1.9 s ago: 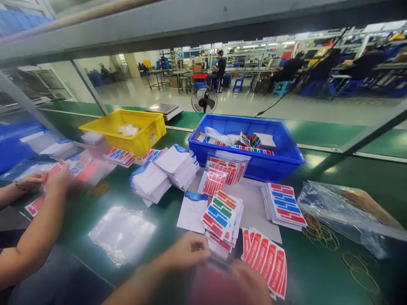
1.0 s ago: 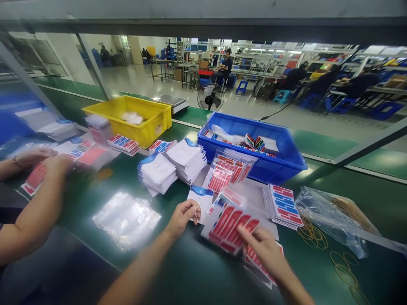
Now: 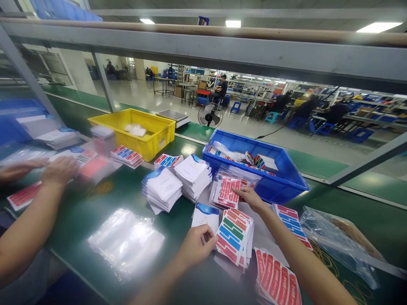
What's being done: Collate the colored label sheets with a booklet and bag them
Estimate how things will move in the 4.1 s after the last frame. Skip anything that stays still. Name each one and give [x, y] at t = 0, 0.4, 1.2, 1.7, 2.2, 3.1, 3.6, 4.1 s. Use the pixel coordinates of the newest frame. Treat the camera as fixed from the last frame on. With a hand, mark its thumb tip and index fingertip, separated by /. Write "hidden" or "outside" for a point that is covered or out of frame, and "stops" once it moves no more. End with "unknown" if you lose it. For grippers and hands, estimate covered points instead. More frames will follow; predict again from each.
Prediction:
bagged label and booklet set: [229, 191] [237, 190] [240, 187] stops
white and blue booklet: [205, 218] [205, 218] [205, 224] [201, 226] [203, 233] [205, 232] [207, 232] [218, 254]
multicolored label sheet: [232, 235] [232, 235] [232, 235] [231, 232] [247, 226] [202, 234] [210, 243] [220, 255]
red label sheet: [280, 282] [280, 282] [280, 282] [280, 282] [280, 282] [271, 277] [264, 263] [256, 247]
left hand: [216, 237]/[214, 242] [218, 239]/[216, 245] [199, 226]/[192, 229] [197, 223]/[197, 220] [199, 217]/[206, 218] [202, 218]/[210, 221] [205, 224]/[215, 225] [213, 229]/[226, 239]
right hand: [232, 187]/[235, 195] [239, 193]/[244, 195] [249, 211]/[252, 198] [231, 266]/[230, 240] [262, 248]/[253, 229] outside/[275, 279] unknown

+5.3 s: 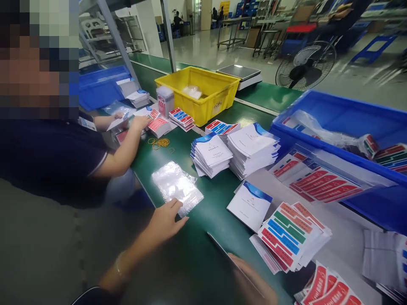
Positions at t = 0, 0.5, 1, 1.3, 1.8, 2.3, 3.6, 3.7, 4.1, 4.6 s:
white and blue booklet: [232, 264] [239, 259] [236, 248] [232, 244] [231, 243] [238, 252] [294, 303] outside [267, 297] [266, 294]
multicolored label sheet: hidden [213, 240] hidden hidden hidden hidden [259, 258] [257, 261] [242, 266] hidden
red label sheet: [234, 269] [230, 262] [225, 253] [217, 240] [223, 249] [230, 259] [275, 304] outside [253, 304] [252, 298]
clear plastic bag: [177, 187] [179, 188] [212, 220] [221, 227] [232, 223] [235, 231] [225, 235] [225, 241] [220, 242] [224, 242]
left hand: [184, 215]/[182, 210] [183, 208]/[184, 215] [216, 242]/[212, 246] [228, 269]/[229, 267] [225, 254]/[227, 259] [220, 255]/[220, 262] [228, 250]/[228, 258] [229, 255]/[229, 262] [229, 259]/[229, 266] [236, 268]/[234, 274]
right hand: [237, 273]/[232, 263] [242, 265]/[239, 258] [234, 257]/[227, 248] [232, 257]/[224, 257] [233, 256]/[225, 260] [233, 265]/[229, 267] outside outside outside/[251, 297] outside/[250, 295]

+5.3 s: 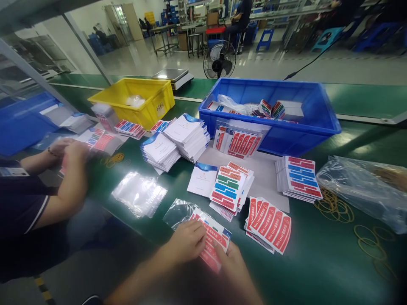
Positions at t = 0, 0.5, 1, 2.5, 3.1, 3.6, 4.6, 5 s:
white and blue booklet: [215, 230] [206, 223] [201, 216] hidden hidden hidden hidden hidden
red label sheet: [209, 240] [200, 233] [196, 222] [222, 243] [216, 244] [250, 154] [239, 145] [239, 145]
clear plastic bag: [186, 219] [190, 224] [193, 220] [220, 241] [214, 242] [251, 153] [240, 144] [240, 144]
left hand: [202, 234]/[201, 240] [202, 236]/[199, 245] [207, 239]/[204, 247] [221, 223]/[220, 227] [223, 223]/[221, 227] [192, 173]/[191, 175] [194, 180]/[189, 183] [187, 173]/[185, 179]
right hand: [214, 239]/[207, 235] [215, 239]/[212, 224] [210, 234]/[208, 226] [233, 224]/[234, 234] [222, 228]/[220, 230] [252, 149]/[255, 157] [225, 205]/[220, 192] [199, 197]/[200, 181]

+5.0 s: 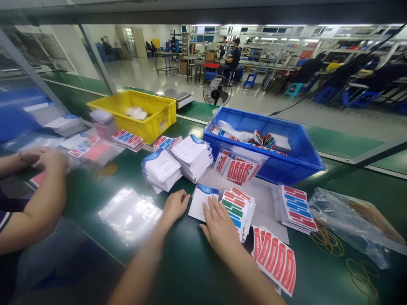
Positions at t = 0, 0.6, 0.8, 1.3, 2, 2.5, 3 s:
white and blue booklet: [203, 202] [203, 202] [200, 204] [201, 203] [197, 218] [198, 215] [204, 214]
multicolored label sheet: [234, 211] [234, 211] [234, 211] [234, 211] [234, 211] [232, 214] [229, 239]
left hand: [189, 195]/[186, 201] [190, 194]/[186, 201] [190, 194]/[186, 200] [193, 197]/[190, 199] [194, 210]/[199, 200] [197, 205]/[200, 198] [202, 196]/[211, 201]
right hand: [203, 224]/[204, 205] [202, 219]/[200, 208] [200, 224]/[197, 210] [201, 222]/[194, 214] [238, 218]/[240, 206] [242, 204]/[243, 199] [252, 215]/[252, 221]

